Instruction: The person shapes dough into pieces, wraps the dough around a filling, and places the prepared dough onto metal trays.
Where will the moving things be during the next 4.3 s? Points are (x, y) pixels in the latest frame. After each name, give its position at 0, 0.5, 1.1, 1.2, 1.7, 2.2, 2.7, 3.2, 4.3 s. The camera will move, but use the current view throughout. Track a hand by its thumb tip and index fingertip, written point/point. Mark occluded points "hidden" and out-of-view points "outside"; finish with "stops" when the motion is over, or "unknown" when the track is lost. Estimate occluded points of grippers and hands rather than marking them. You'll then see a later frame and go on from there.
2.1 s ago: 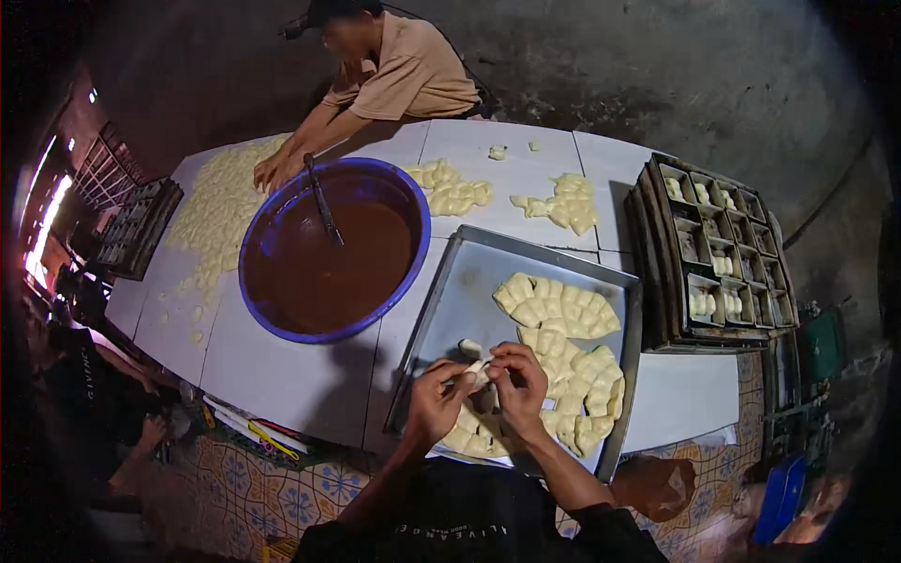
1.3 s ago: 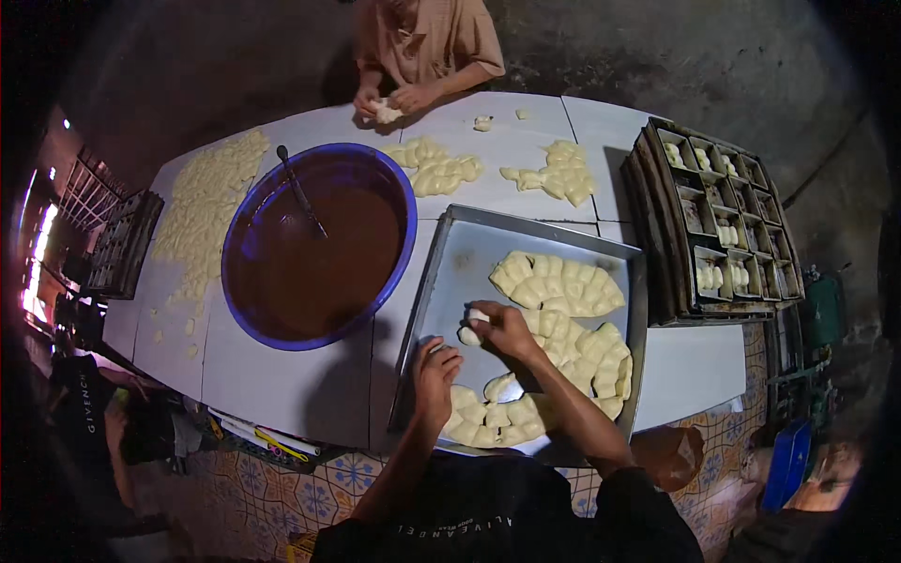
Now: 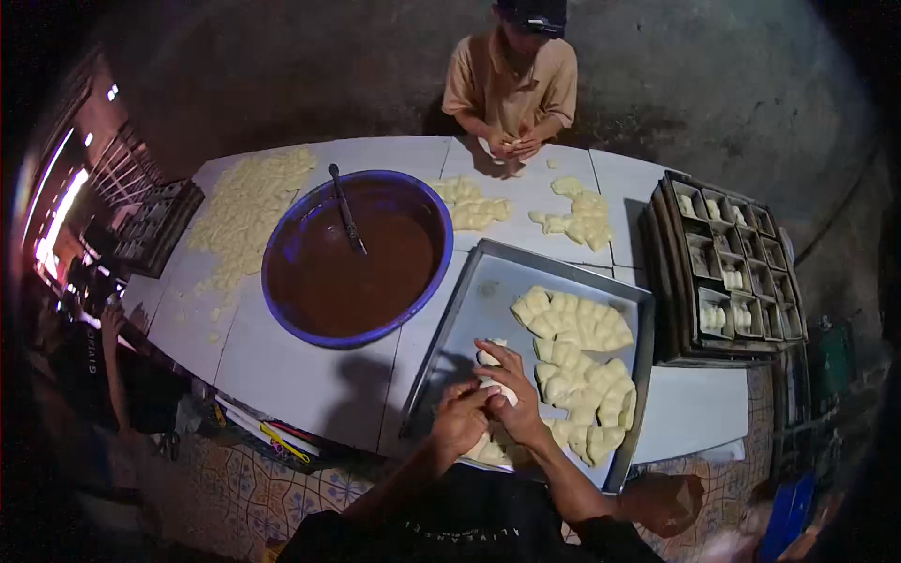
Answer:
small filled dough ball: (487, 358) (487, 358) (487, 358) (487, 358) (487, 358) (487, 358) (492, 351) (518, 359) (733, 278)
small filled dough ball: (496, 345) (496, 345) (496, 345) (496, 345) (496, 345) (496, 345) (497, 340) (525, 359) (738, 279)
small filled dough ball: (498, 393) (487, 377) (475, 362) (476, 364) (491, 402) (493, 377) (489, 361) (510, 359) (727, 278)
left hand: (490, 388)/(501, 383) (384, 256)/(388, 280) (450, 347)/(465, 342) (474, 373)/(474, 353) (489, 387)/(486, 392) (472, 377)/(460, 358) (458, 355)/(462, 358) (429, 380)/(425, 368) (444, 385)/(445, 378)
right hand: (492, 383)/(481, 358) (499, 372)/(507, 325) (490, 364)/(484, 363) (486, 376)/(486, 360) (490, 398)/(489, 390) (493, 376)/(488, 365) (505, 350)/(498, 329) (506, 360)/(527, 319) (551, 396)/(545, 378)

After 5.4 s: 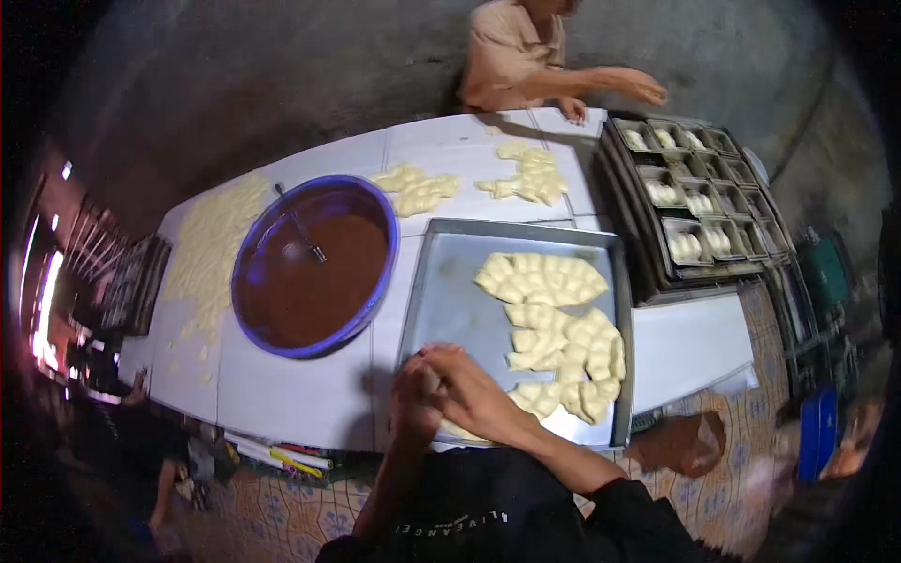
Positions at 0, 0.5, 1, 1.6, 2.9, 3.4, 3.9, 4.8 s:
pale dough piece: hidden (447, 368) (402, 295) (436, 337) (471, 355) stops
pale dough piece: hidden hidden hidden hidden hidden (514, 305) (464, 375) (446, 362)
left hand: (423, 363)/(440, 342) (445, 365)/(452, 360) (355, 289)/(387, 280) (395, 310)/(435, 317) (415, 368)/(412, 359) (441, 364)/(455, 362) (444, 351)/(445, 323) (324, 255)/(343, 267)
right hand: (435, 390)/(431, 353) (461, 359)/(455, 341) (472, 378)/(457, 313) (461, 342)/(451, 340) (484, 362)/(469, 328) (507, 321)/(509, 300) (463, 372)/(455, 352) (463, 379)/(464, 310)

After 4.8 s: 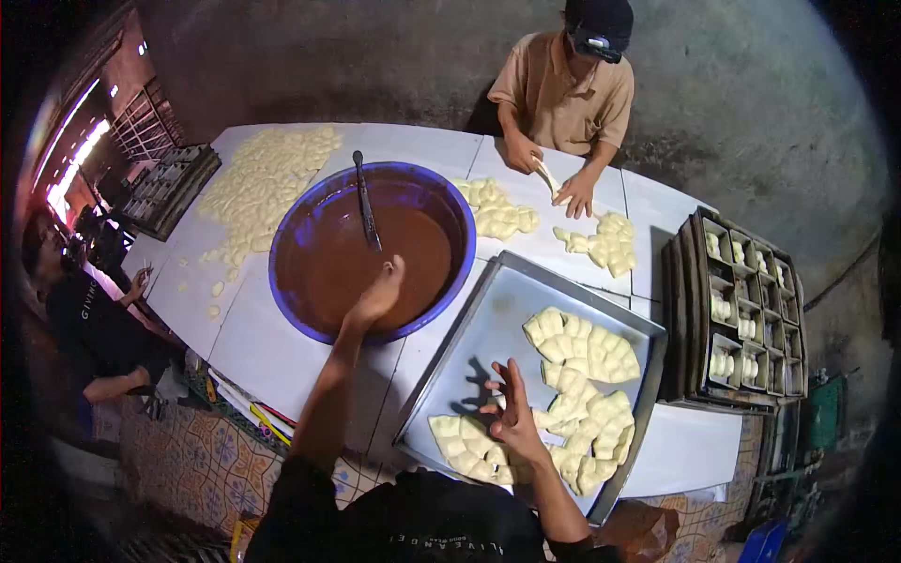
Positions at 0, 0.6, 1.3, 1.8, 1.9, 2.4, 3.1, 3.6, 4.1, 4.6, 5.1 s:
pale dough piece: (476, 400) (466, 388) (486, 430) (514, 394) (524, 373) (494, 383) stops
pale dough piece: hidden hidden hidden hidden hidden hidden (526, 402) (470, 428) (505, 421) (438, 407) (488, 417)
left hand: (389, 248)/(401, 265) (431, 345)/(469, 363) (488, 416)/(483, 419) (493, 439)/(497, 405) (511, 439)/(512, 405) (455, 432)/(459, 424) (483, 413)/(499, 407) (462, 429)/(472, 411) (453, 400)/(466, 408) (422, 376)/(446, 392) (475, 400)/(491, 378)
right hand: (492, 428)/(510, 357) (488, 389)/(476, 387) (490, 419)/(487, 410) (510, 401)/(509, 382) (522, 381)/(521, 360) (506, 392)/(490, 371) (524, 410)/(534, 398) (481, 441)/(476, 417) (550, 427)/(549, 423) (598, 431)/(584, 417) (495, 420)/(498, 402)

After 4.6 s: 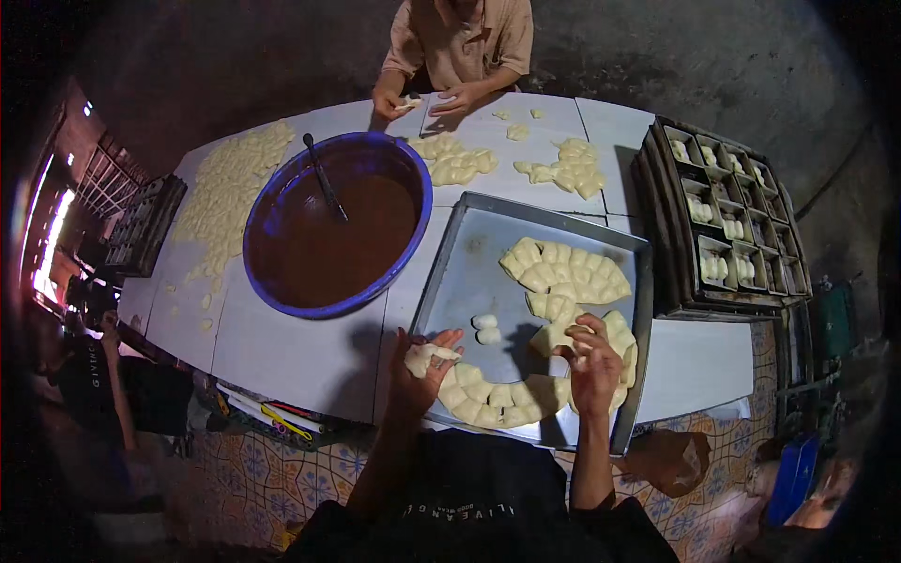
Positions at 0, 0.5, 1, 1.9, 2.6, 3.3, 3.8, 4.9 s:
pale dough piece: (427, 358) (477, 358) (525, 353) (491, 350) (480, 339) (468, 328) (489, 367) (486, 342)
left hand: (404, 329)/(430, 340) (459, 341)/(473, 317) (406, 329)/(423, 337) (487, 358)/(486, 343) (365, 214)/(383, 251) (473, 337)/(471, 316) (482, 352)/(482, 356) (425, 347)/(425, 343)
right hand: (590, 349)/(572, 337) (485, 359)/(485, 341) (548, 359)/(525, 351) (489, 345)/(485, 328) (480, 348)/(490, 292) (479, 349)/(478, 324) (488, 360)/(484, 349) (485, 358)/(464, 320)

